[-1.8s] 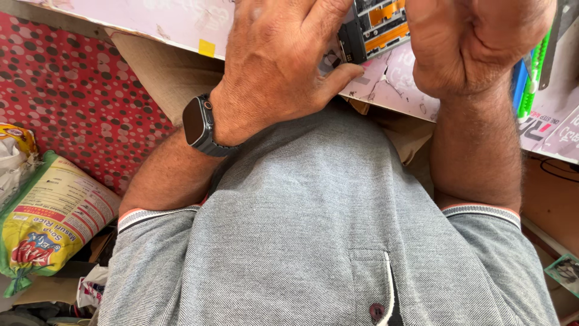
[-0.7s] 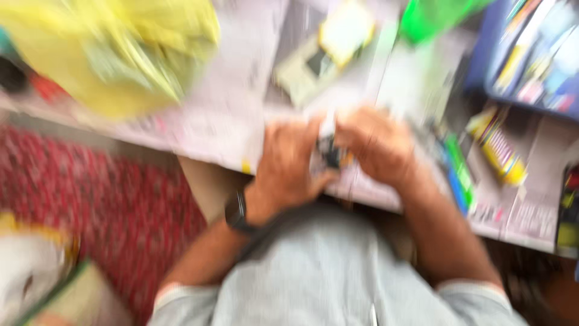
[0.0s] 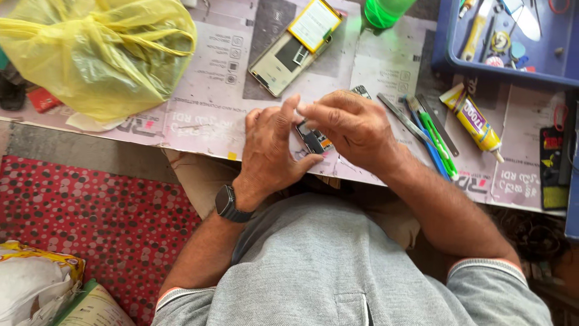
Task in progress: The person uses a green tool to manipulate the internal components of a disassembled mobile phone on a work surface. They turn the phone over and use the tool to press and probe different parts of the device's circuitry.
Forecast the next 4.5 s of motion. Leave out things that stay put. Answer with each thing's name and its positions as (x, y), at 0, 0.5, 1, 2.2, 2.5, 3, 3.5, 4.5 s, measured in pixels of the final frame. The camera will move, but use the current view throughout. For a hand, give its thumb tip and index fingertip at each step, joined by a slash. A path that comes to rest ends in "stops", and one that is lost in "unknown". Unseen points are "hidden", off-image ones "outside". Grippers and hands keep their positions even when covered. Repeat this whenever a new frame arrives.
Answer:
green precision screwdriver: hidden hidden (322, 103) (357, 84) (373, 95) (342, 108) (342, 109) (321, 117)
opened phone with orange flex cables: (331, 127) (336, 114) (329, 120) (334, 113) (334, 113) (328, 115) stops
left hand: (320, 157)/(294, 94) (323, 149)/(298, 85) (319, 154)/(293, 93) (270, 64)/(265, 73) (294, 128)/(277, 90) (311, 154)/(289, 99) (308, 153)/(290, 100) (312, 150)/(290, 102)
right hand: (308, 121)/(301, 103) (312, 115)/(306, 98) (321, 104)/(323, 88) (353, 86)/(370, 62) (362, 98)/(393, 72) (336, 116)/(362, 92) (335, 114)/(358, 89) (324, 119)/(334, 108)

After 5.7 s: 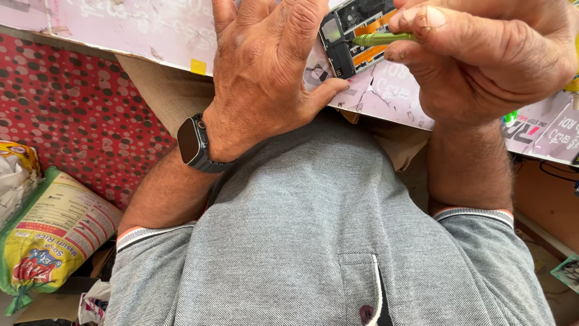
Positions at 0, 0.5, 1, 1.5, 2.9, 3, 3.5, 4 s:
green precision screwdriver: (387, 39) (389, 38) (374, 43) (375, 40) (389, 35) (389, 37) (385, 42) (392, 35)
right hand: (394, 42)/(419, 22) (396, 42)/(419, 16) (370, 49)/(400, 29) (372, 60)/(401, 25) (387, 47)/(412, 14) (390, 52)/(418, 20) (382, 55)/(411, 25) (380, 56)/(407, 24)

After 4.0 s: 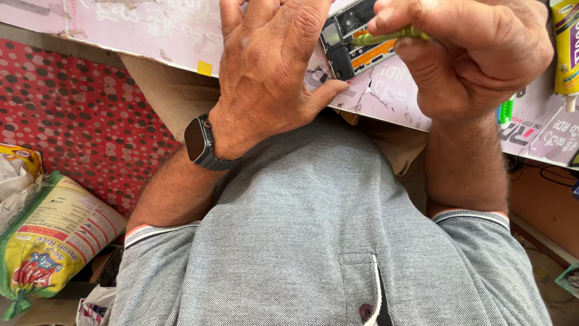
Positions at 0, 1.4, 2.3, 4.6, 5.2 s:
green precision screwdriver: (391, 35) (401, 22) (404, 17) hidden (441, 124)
opened phone with orange flex cables: (375, 30) (375, 27) (372, 30) (374, 77) (374, 77)
left hand: (332, 86)/outside (324, 86)/outside (332, 88)/(322, 0) (322, 121)/(317, 108) (303, 102)/(295, 90)
right hand: (380, 55)/(405, 25) (385, 31)/(403, 5) (408, 11)/outside (466, 61)/(455, 74) (427, 130)/(450, 128)

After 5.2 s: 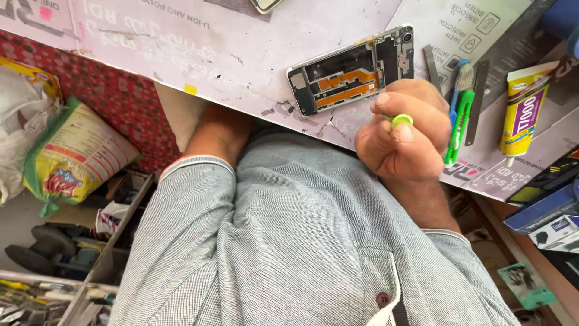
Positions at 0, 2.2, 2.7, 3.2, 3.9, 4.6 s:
green precision screwdriver: (398, 120) hidden hidden hidden (433, 142) (415, 153)
opened phone with orange flex cables: (351, 72) (378, 94) (374, 78) (388, 81) (403, 69) (405, 70)
left hand: (291, 64)/(285, 48) (341, 132)/(334, 105) (336, 111)/(328, 79) (349, 114)/(341, 62) (329, 113)/(337, 50) (331, 116)/(350, 54)

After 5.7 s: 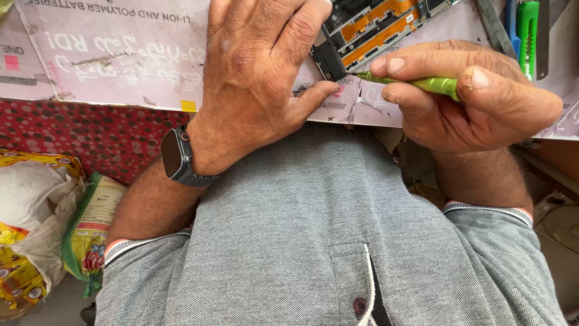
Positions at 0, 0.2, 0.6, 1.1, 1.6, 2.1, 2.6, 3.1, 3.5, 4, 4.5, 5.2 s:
green precision screwdriver: (412, 82) (420, 87) (374, 104) (374, 92) (375, 81) (376, 71) (368, 73) (364, 70) (363, 67) (360, 69) (366, 69) (367, 73)
opened phone with orange flex cables: (375, 24) (380, 14) (383, 10) (374, 21) (379, 14) (367, 9) (363, 9) (364, 8) (363, 7) (362, 8) (363, 9) (359, 11)
left hand: (321, 91)/(319, 8) (322, 85)/(319, 1) (328, 90)/(323, 16) (326, 99)/(318, 32) (325, 91)/(319, 21) (321, 75)/(312, 1) (321, 72)/outside (321, 70)/outside (320, 70)/outside (320, 69)/outside (321, 71)/outside (322, 72)/outside
right hand: (390, 98)/(475, 75) (391, 95)/(469, 69) (354, 129)/(391, 109) (356, 133)/(379, 115) (359, 118)/(375, 110) (369, 82)/(395, 64) (369, 101)/(391, 78) (372, 83)/(389, 73) (370, 83)/(390, 69) (372, 72)/(383, 71) (371, 82)/(387, 71) (373, 89)/(393, 69)

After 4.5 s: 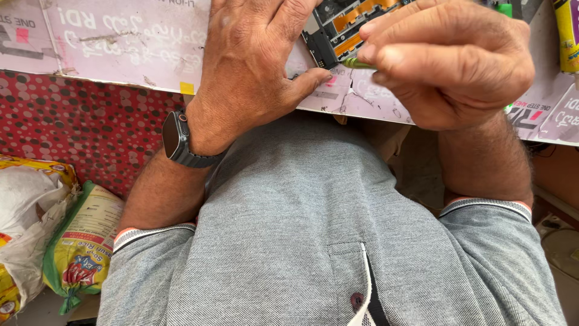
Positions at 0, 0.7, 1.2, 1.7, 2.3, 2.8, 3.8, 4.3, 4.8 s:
green precision screwdriver: (362, 63) (363, 65) (360, 66) (364, 65) (365, 63) (376, 50) (391, 16) (379, 5) outside
opened phone with orange flex cables: (359, 17) (355, 19) (355, 18) (356, 19) (355, 19) (356, 15) (342, 22) (356, 17) outside
left hand: (321, 74)/outside (322, 75)/(316, 1) (320, 76)/(314, 1) (320, 76)/(315, 1) (320, 75)/outside (322, 75)/outside (314, 66)/(322, 24) (313, 47)/(337, 5) (322, 45)/(340, 3)
right hand: (367, 77)/(381, 64) (368, 81)/(385, 59) (368, 79)/(383, 59) (364, 87)/(383, 64) (361, 81)/(381, 53) (390, 55)/(397, 17) (383, 14)/(408, 7) unknown

